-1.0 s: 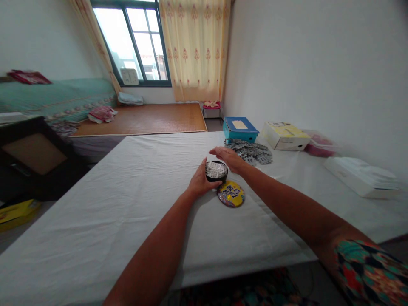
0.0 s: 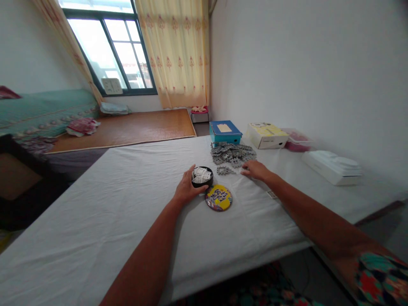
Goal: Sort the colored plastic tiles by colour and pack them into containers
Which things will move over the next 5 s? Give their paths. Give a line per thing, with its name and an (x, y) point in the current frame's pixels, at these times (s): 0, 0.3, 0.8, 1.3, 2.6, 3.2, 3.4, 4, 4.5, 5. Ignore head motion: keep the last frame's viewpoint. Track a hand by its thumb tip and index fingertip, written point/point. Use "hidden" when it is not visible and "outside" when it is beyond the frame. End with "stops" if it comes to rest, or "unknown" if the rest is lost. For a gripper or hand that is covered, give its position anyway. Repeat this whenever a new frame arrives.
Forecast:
white square plastic tile: (272, 195) (272, 195) (272, 195) (272, 195) (271, 192) (264, 180) (259, 180) (198, 170) hidden hidden
small white plastic tile: (257, 180) (257, 180) (257, 180) (257, 180) (257, 180) (257, 180) (256, 182) (229, 185) (229, 186) (231, 183)
small white plastic tile: (243, 170) (254, 165) (259, 175) (275, 189) (269, 190) (264, 178) (259, 178) (197, 170) hidden hidden
left hand: (205, 187)/(195, 166) (204, 185)/(198, 167) (204, 187)/(199, 171) (204, 186)/(199, 171) (204, 187)/(200, 171) (204, 188)/(200, 172) (204, 188)/(198, 169) (205, 189)/(197, 169) (198, 179)/(199, 175) (201, 181)/(193, 167)
right hand: (242, 172)/(244, 171) (253, 166)/(255, 170) (260, 180)/(259, 178) (276, 197)/(273, 191) (273, 200)/(270, 194) (261, 185)/(262, 182) (258, 186)/(258, 183) (194, 175)/(200, 170) (231, 191)/(229, 186) (228, 186)/(231, 182)

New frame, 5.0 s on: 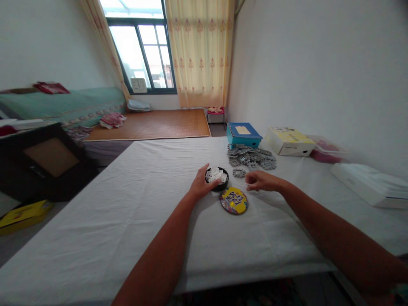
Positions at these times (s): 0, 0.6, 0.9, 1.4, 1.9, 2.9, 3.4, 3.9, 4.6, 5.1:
round black tin: (217, 178) (217, 179) (219, 180) (219, 182) (240, 176) (319, 175) (326, 178) stops
round yellow and purple tin lid: (234, 201) (232, 201) (237, 174) (220, 178) (242, 172) (324, 172) (330, 172) stops
blue shoebox lid: (243, 130) (243, 130) (243, 130) (243, 130) (243, 130) (243, 130) (243, 130) (248, 119) (191, 147) (191, 147)
teal shoebox: (244, 139) (244, 139) (244, 139) (244, 139) (244, 139) (244, 139) (244, 139) (244, 139) (244, 139) (245, 119)
left hand: (218, 180)/(210, 165) (220, 192)/(208, 165) (220, 194)/(209, 165) (220, 194)/(210, 166) (215, 186)/(210, 165) (213, 180)/(210, 171) (211, 182)/(211, 174) (209, 183)/(213, 175) stops
right hand: (245, 189)/(248, 186) (236, 221)/(229, 192) (235, 187)/(231, 169) (217, 188)/(216, 171) (238, 186)/(236, 165) (318, 174)/(319, 165) (260, 145)/(260, 135) (259, 124)/(257, 123) (218, 143)/(215, 135) (250, 134)/(247, 133)

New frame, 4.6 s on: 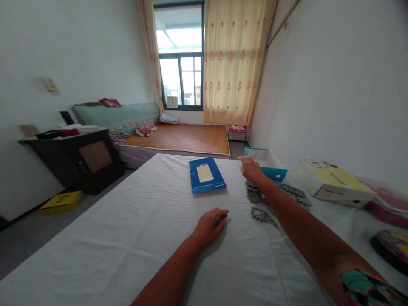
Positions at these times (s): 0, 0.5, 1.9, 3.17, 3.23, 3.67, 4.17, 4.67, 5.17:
teal shoebox: (265, 165) (272, 148) (224, 225) (224, 225) (228, 224) (238, 221) stops
handful of grey plastic tiles: hidden hidden (278, 186) (296, 174) (288, 171) (234, 206) stops
handful of grey plastic tiles: hidden hidden hidden hidden hidden hidden (260, 195) (267, 195) (269, 177)
left hand: (223, 223)/(230, 215) (222, 220)/(229, 213) outside (198, 197)/(193, 185) (201, 198)/(197, 185) (206, 194)/(204, 182) (208, 195)/(206, 186) stops
right hand: (238, 170)/(236, 160) (278, 167)/(275, 164) (276, 192)/(282, 181) (288, 182)/(287, 170) (281, 180)/(280, 168) (249, 186)/(244, 175) (259, 207)/(251, 186) (265, 202)/(262, 189) (262, 187)/(263, 174)

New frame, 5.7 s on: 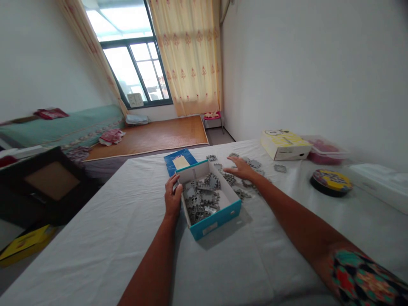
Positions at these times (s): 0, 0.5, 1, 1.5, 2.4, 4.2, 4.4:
handful of grey plastic tiles: (231, 178) (229, 175) (235, 158) (205, 198) hidden hidden hidden
handful of grey plastic tiles: hidden hidden hidden (250, 189) (235, 184) (205, 202) hidden
right hand: (225, 170)/(225, 159) (227, 184)/(225, 171) (228, 167)/(228, 155) (232, 171)/(228, 164) (238, 192)/(234, 176) (211, 170)/(207, 161) (217, 173)/(212, 168)

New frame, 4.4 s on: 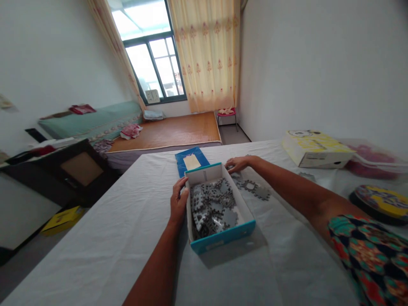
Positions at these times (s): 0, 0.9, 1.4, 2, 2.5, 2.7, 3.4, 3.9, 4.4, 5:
handful of grey plastic tiles: hidden (267, 170) (267, 170) (263, 166) (260, 163) (264, 166) (234, 168) (212, 199) hidden hidden
handful of grey plastic tiles: hidden hidden hidden hidden hidden hidden (313, 187) (310, 182) (307, 179) (288, 181)
right hand: (230, 177)/(225, 170) (242, 198)/(239, 190) (247, 192)/(253, 192) (249, 153)/(246, 154) (255, 168)/(260, 158) (258, 170)/(264, 162) (227, 161)/(232, 155) (274, 170)/(272, 165) (302, 169)/(298, 173) (280, 187)/(276, 175)

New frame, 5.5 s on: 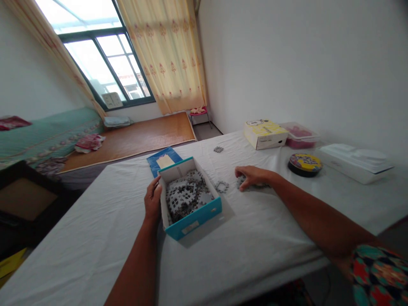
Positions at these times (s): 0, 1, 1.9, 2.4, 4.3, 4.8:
blue shoebox lid: (164, 161) (164, 161) (164, 161) (164, 161) (164, 164) (148, 142)
handful of grey plastic tiles: (242, 181) (257, 181) (221, 161) (191, 196) hidden hidden
left hand: (161, 185)/(160, 178) (161, 186)/(160, 178) (160, 186)/(160, 178) (160, 187)/(160, 179) (153, 181)/(152, 175) (143, 164)/(142, 157)
right hand: (243, 189)/(237, 178) (263, 193)/(253, 180) (212, 170)/(217, 163) (216, 153)/(217, 147) (172, 161)/(179, 158) (162, 145)/(166, 142)

